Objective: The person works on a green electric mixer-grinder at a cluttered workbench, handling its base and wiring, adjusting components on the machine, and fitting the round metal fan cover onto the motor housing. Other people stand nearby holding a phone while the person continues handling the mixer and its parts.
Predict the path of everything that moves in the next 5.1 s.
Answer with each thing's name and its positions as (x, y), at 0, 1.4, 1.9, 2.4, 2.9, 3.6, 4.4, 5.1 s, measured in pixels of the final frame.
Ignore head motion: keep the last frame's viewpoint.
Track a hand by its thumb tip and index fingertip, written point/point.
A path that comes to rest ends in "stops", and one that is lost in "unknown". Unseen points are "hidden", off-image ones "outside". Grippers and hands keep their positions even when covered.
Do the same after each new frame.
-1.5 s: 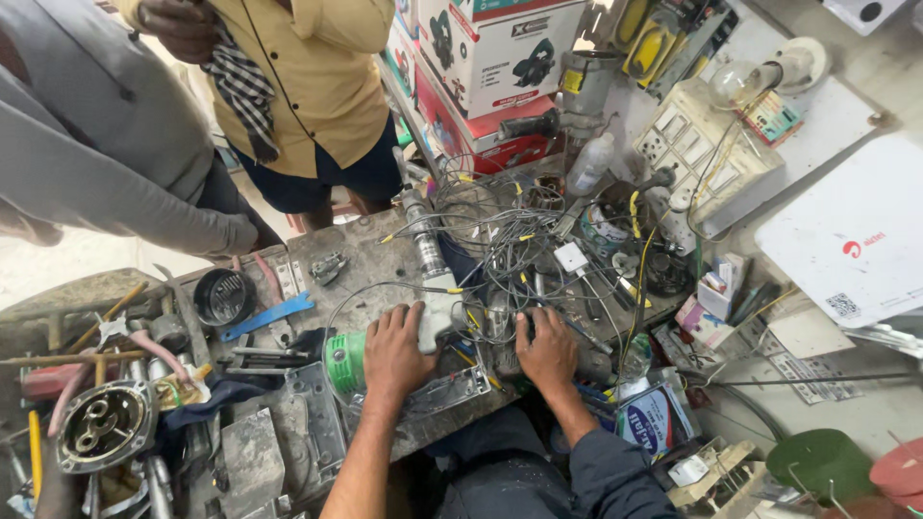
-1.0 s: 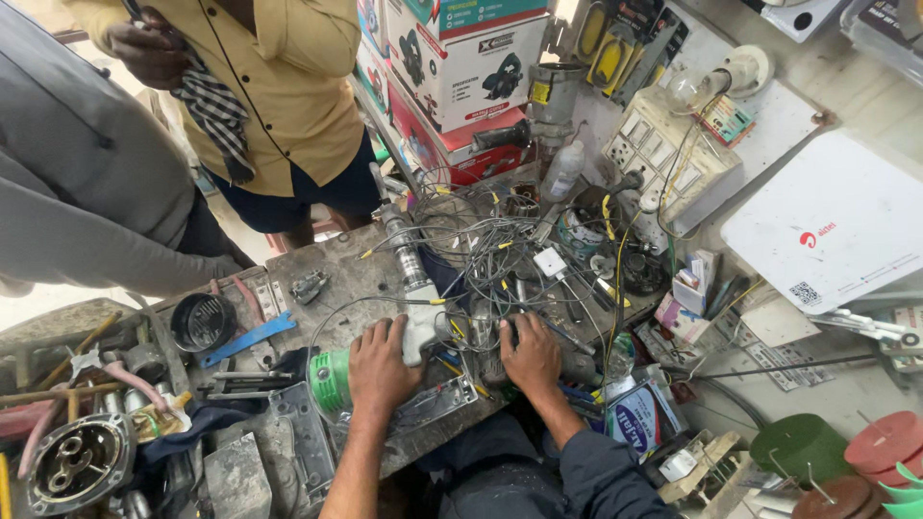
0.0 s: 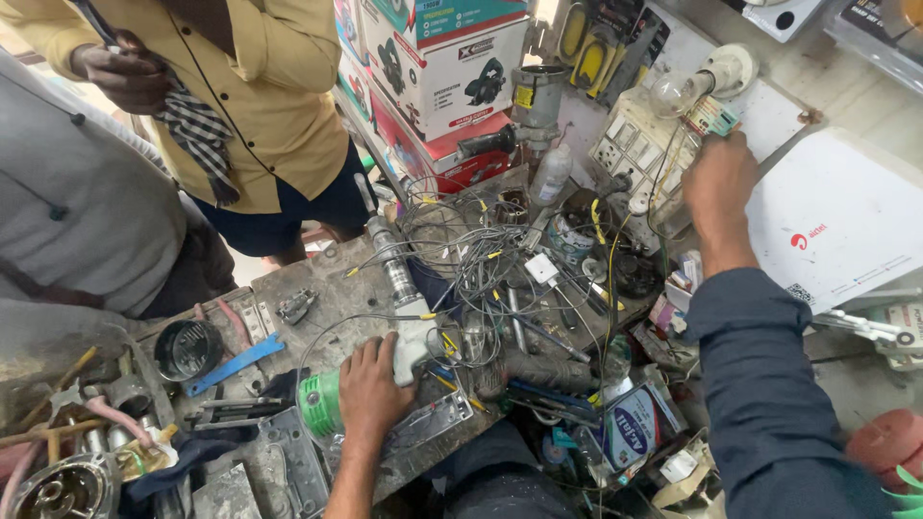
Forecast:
small dark metal part: hidden (703, 134) (698, 130) (670, 191) (530, 353) (463, 383) (431, 363) (446, 378)
right hand: (704, 158)/(704, 149) (705, 145)/(700, 139) (706, 139)/(709, 141) (680, 176)/(676, 176) (548, 346)/(538, 346) (461, 384)/(461, 374) (430, 367)/(436, 355) (451, 379)/(449, 377)

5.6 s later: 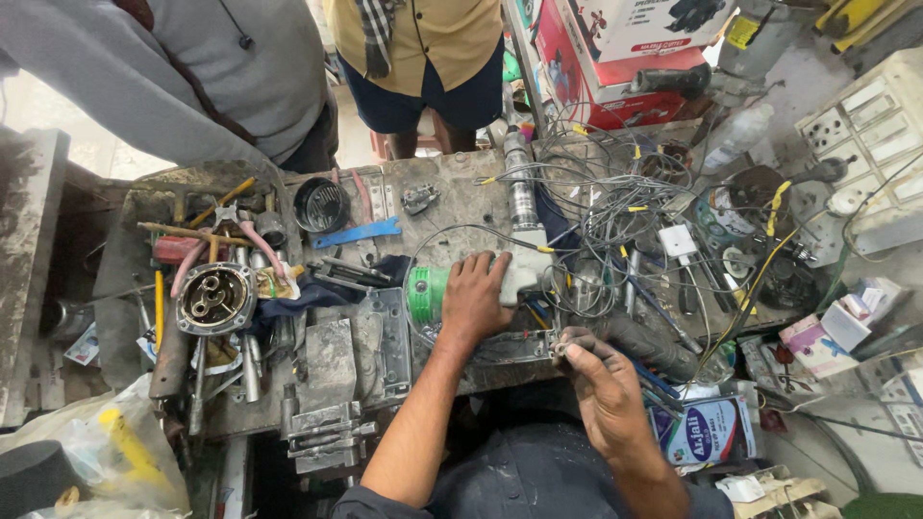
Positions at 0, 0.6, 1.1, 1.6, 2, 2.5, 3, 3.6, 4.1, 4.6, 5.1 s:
small dark metal part: (564, 347) outside (794, 264) (693, 293) (628, 312) (612, 300) (610, 299) hidden hidden hidden hidden
right hand: (576, 351)/(568, 341) (918, 217)/outside outside (841, 214)/(856, 215) (615, 300)/(626, 300) (599, 292)/(611, 298) (599, 291)/(610, 296) (554, 322)/(598, 293) (553, 311)/(594, 292) (547, 303)/(597, 292) (552, 302)/(597, 282)

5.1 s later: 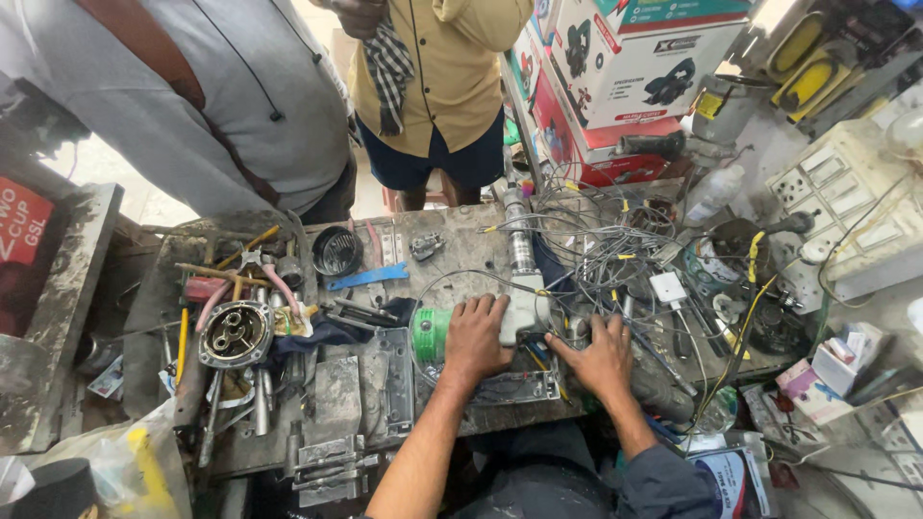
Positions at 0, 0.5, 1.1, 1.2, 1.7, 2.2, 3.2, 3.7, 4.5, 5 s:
right hand: (549, 341)/(592, 322) (549, 341)/(591, 321) (547, 343)/(593, 318) (547, 345)/(592, 319) (538, 342)/(590, 317) (540, 340)/(588, 320) (532, 344)/(584, 321) (532, 339)/(578, 328) stops

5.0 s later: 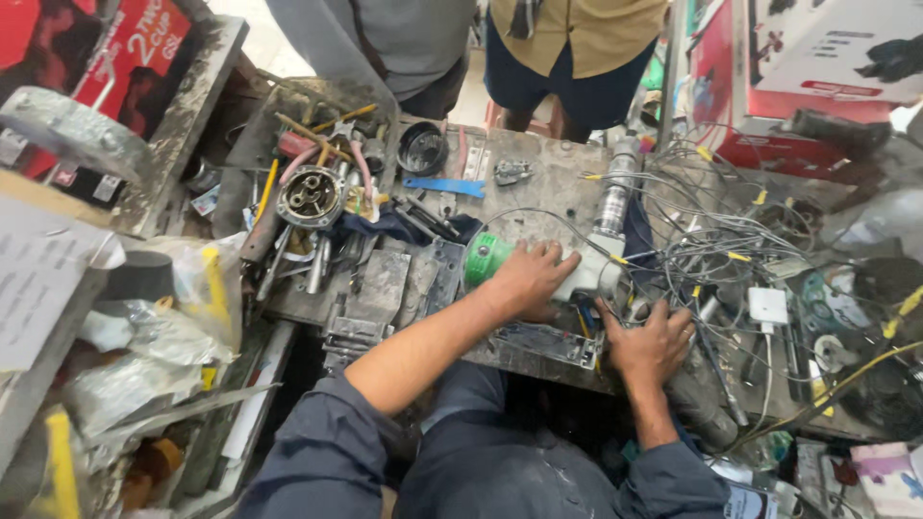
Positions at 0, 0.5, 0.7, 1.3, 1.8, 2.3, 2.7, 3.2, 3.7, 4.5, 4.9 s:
left hand: (550, 313)/(576, 252) (555, 313)/(577, 252) (533, 316)/(576, 254) (522, 316)/(580, 254) stops
right hand: (595, 305)/(655, 307) (593, 307)/(652, 309) (592, 308)/(652, 310) (595, 314)/(657, 315) (597, 344)/(628, 337) (537, 364)/(546, 361) (537, 369)/(544, 363) (544, 365)/(549, 363) (554, 362)/(561, 361) (560, 360)/(565, 360) (534, 365)/(543, 356)

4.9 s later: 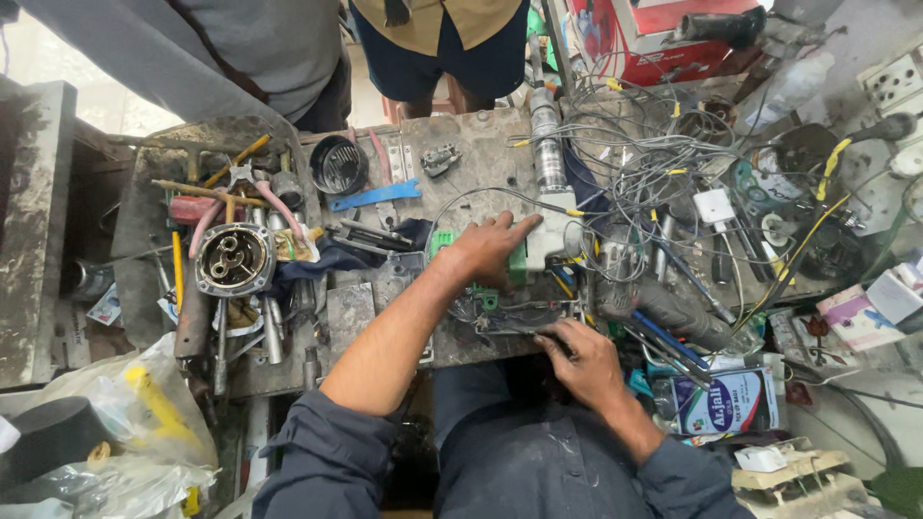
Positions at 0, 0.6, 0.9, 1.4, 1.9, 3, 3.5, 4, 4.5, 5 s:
right hand: (538, 340)/(544, 328) (544, 342)/(551, 326) (541, 338)/(548, 332) (546, 333)/(552, 355) (546, 342)/(557, 333) (587, 317)/(579, 328) (562, 332)/(565, 325) (555, 335)/(560, 329) (545, 339)/(551, 332) (544, 341)/(545, 335)

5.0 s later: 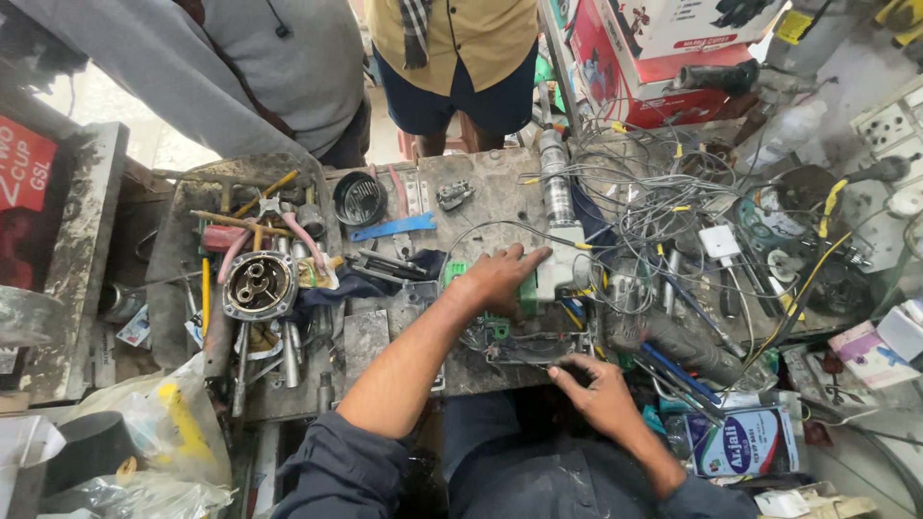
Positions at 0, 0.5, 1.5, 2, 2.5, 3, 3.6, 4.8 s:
left hand: (516, 324)/(547, 248) (516, 323)/(547, 248) (514, 327)/(547, 247) (514, 325)/(547, 249) (516, 326)/(547, 248) (515, 327)/(547, 248) (554, 244)/(542, 220) (467, 198)/(457, 172)

